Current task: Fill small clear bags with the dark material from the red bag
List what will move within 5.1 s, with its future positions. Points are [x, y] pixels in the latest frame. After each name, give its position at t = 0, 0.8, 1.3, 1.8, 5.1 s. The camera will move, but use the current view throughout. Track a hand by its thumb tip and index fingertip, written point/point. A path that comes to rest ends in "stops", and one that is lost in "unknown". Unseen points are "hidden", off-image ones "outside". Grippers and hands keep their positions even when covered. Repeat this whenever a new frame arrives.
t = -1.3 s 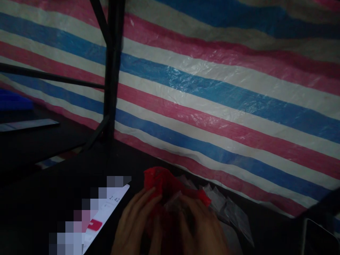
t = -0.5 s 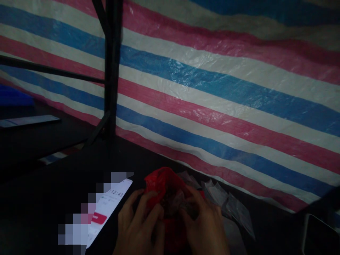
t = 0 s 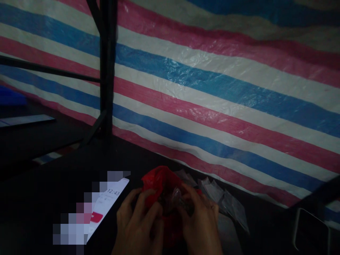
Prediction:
small clear zip bag: [175, 200] [179, 200] [189, 211] [216, 224] [178, 208]
left hand: [150, 215]/[159, 212] [167, 213]/[170, 199] [180, 205]/[185, 199] [182, 207]/[185, 195] [172, 219]/[174, 204]
right hand: [183, 209]/[178, 184] [186, 207]/[188, 186] [204, 204]/[197, 206] [231, 216]/[223, 219] [188, 194]/[182, 186]

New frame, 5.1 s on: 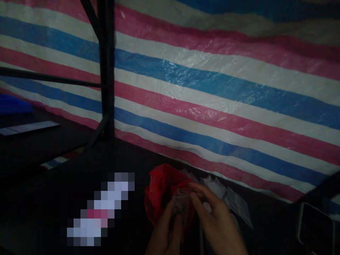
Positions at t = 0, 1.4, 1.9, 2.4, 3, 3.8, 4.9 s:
small clear zip bag: [181, 205] [223, 235] [223, 233] [204, 222] [197, 216] [197, 215] [213, 209]
right hand: [190, 192]/[184, 185] [236, 208]/[228, 208] [231, 216]/[225, 217] [209, 211]/[207, 202] [201, 201]/[199, 191] [201, 198]/[200, 193] [216, 197]/[214, 188]

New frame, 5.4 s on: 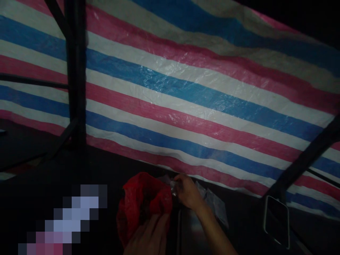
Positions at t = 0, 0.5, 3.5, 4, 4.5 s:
red plastic bag: [144, 205] [142, 214] [135, 229] stops
small clear zip bag: hidden hidden hidden [103, 238] [120, 245]
left hand: [154, 231]/[168, 216] [132, 211]/[140, 198] unknown
right hand: [177, 187]/[172, 182] [156, 226]/[136, 216] [158, 231]/[135, 216] [151, 225]/[138, 208] [164, 227]/[148, 210]

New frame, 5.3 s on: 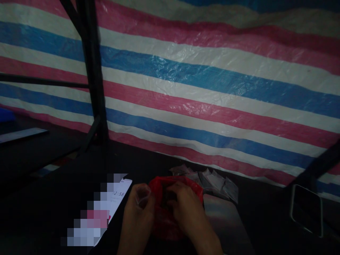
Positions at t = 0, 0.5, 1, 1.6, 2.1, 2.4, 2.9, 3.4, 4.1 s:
red plastic bag: [170, 208] [168, 208] [167, 209] [172, 214] [172, 214] [172, 214] [172, 214] [168, 209] [176, 206]
small clear zip bag: [142, 198] [143, 198] [138, 199] [159, 203] [161, 204] [158, 207] [136, 197] [149, 195] [144, 194]
small metal scoop: hidden [172, 197] [162, 201] [168, 197] [171, 197] [173, 198] [175, 198] hidden hidden
left hand: [155, 189]/[151, 190] [156, 192]/[149, 189] [151, 198]/[145, 188] [157, 196]/[160, 191] [164, 205]/[166, 191] [160, 207]/[162, 190] [144, 192]/[144, 188] [161, 197]/[157, 194] [160, 190]/[154, 190]
right hand: [174, 204]/[163, 193] [176, 205]/[167, 191] [170, 207]/[159, 197] [174, 206]/[164, 190] [176, 206]/[161, 194] [178, 207]/[150, 201] [187, 207]/[167, 192] [181, 199]/[166, 186] [179, 202]/[166, 191]

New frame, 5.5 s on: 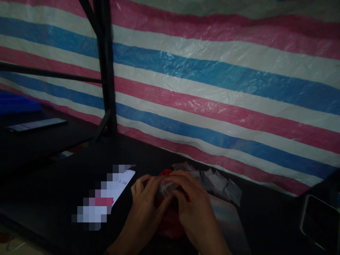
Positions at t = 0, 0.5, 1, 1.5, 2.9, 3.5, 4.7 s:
red plastic bag: [169, 207] [169, 207] [166, 199] [169, 196] [168, 197] [165, 199] [168, 199]
small clear zip bag: [166, 190] [152, 205] [142, 202] [148, 198] [154, 195] [144, 192] [153, 195]
small metal scoop: hidden [178, 205] [173, 200] [168, 195] hidden [167, 196] [173, 184]
left hand: [165, 191]/[167, 180] [162, 202]/[151, 198] [155, 206]/[142, 192] [159, 196]/[153, 191] [160, 198]/[157, 192] [159, 190]/[152, 185] [163, 190]/[159, 189]
right hand: [179, 190]/[161, 181] [190, 215]/[170, 203] [180, 213]/[164, 198] [174, 204]/[164, 189] [186, 202]/[171, 186] [177, 206]/[165, 190] [178, 190]/[167, 177]

